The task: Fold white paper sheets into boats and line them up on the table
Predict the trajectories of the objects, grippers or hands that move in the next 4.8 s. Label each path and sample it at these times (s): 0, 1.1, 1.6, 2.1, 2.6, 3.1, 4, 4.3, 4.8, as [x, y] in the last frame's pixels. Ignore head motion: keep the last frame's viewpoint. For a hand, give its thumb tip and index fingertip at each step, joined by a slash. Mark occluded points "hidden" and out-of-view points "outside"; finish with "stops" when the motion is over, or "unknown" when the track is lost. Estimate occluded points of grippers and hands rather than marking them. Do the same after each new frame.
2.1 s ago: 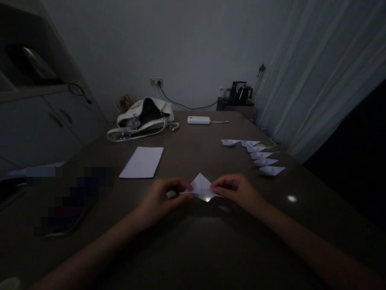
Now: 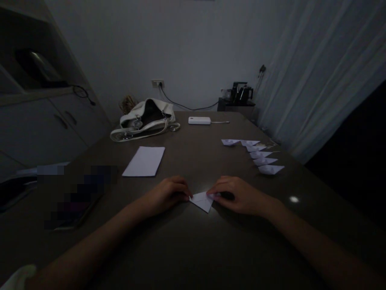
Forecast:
left hand: [188, 197]/[192, 200] [191, 191]/[189, 189] [187, 196]/[185, 194] [185, 191]/[190, 195] [191, 202]/[207, 198] [187, 199]/[207, 200] [192, 204]/[203, 202] [200, 208]/[203, 205] [200, 209]/[204, 206]
right hand: [216, 198]/[208, 197] [208, 209]/[189, 199] [209, 211]/[189, 200] [218, 202]/[200, 192] [220, 197]/[207, 193] [216, 204]/[210, 203] [215, 200]/[214, 201] [213, 196]/[212, 197] [210, 195]/[209, 195]

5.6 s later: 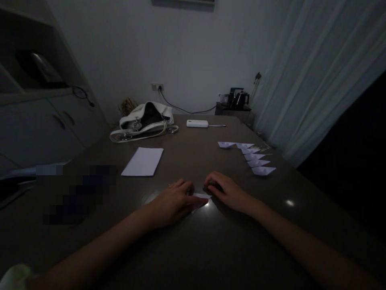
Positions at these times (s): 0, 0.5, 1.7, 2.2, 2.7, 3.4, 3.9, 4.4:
folded white paper: [199, 199] [200, 199] [195, 200] [193, 200] [194, 200] [200, 194] [198, 187] [200, 194]
left hand: [196, 206]/[210, 201] [197, 206]/[209, 202] [186, 195]/[193, 189] [183, 190]/[181, 190] [185, 195]/[183, 192] [190, 193]/[187, 194] [186, 190]/[189, 192] [199, 203]/[204, 190]
right hand: [210, 189]/[207, 187] [211, 193]/[209, 186] [204, 201]/[203, 187] [204, 201]/[204, 193] [204, 200]/[202, 191] [207, 185]/[209, 188] [209, 184]/[210, 187] [206, 192]/[206, 186]

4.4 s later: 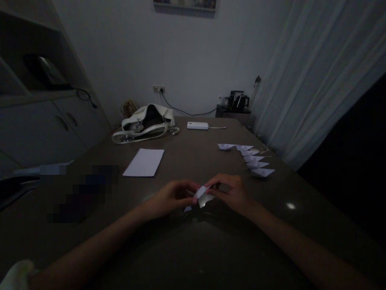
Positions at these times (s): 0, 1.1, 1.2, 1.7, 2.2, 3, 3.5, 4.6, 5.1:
folded white paper: [200, 194] [202, 191] [202, 191] [201, 191] [206, 196] [199, 190] [198, 190] [195, 184] [200, 179]
left hand: [198, 203]/[203, 191] [200, 195]/[203, 183] [200, 194]/[203, 183] [198, 190]/[202, 178] [202, 200]/[207, 186] [192, 188]/[198, 179] [198, 191]/[196, 183] [199, 191]/[193, 179] [197, 188]/[195, 178]
right hand: [205, 192]/[205, 186] [204, 193]/[200, 180] [203, 192]/[200, 180] [203, 189]/[200, 180] [203, 189]/[201, 181] [206, 186]/[197, 181] [202, 190]/[195, 174] [195, 196]/[196, 202] [199, 189]/[199, 195]

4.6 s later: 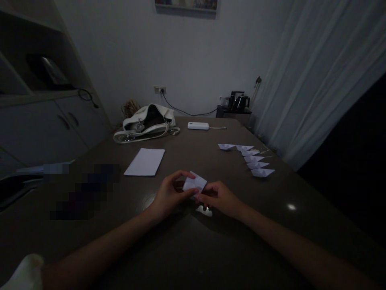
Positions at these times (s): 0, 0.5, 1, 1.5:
left hand: [199, 191]/[193, 179] [197, 189]/[195, 178] [196, 183]/[197, 188] [194, 183]/[195, 191]
right hand: [195, 197]/[196, 202] [199, 189]/[199, 195] [198, 191]/[198, 196] [199, 193]/[200, 197]

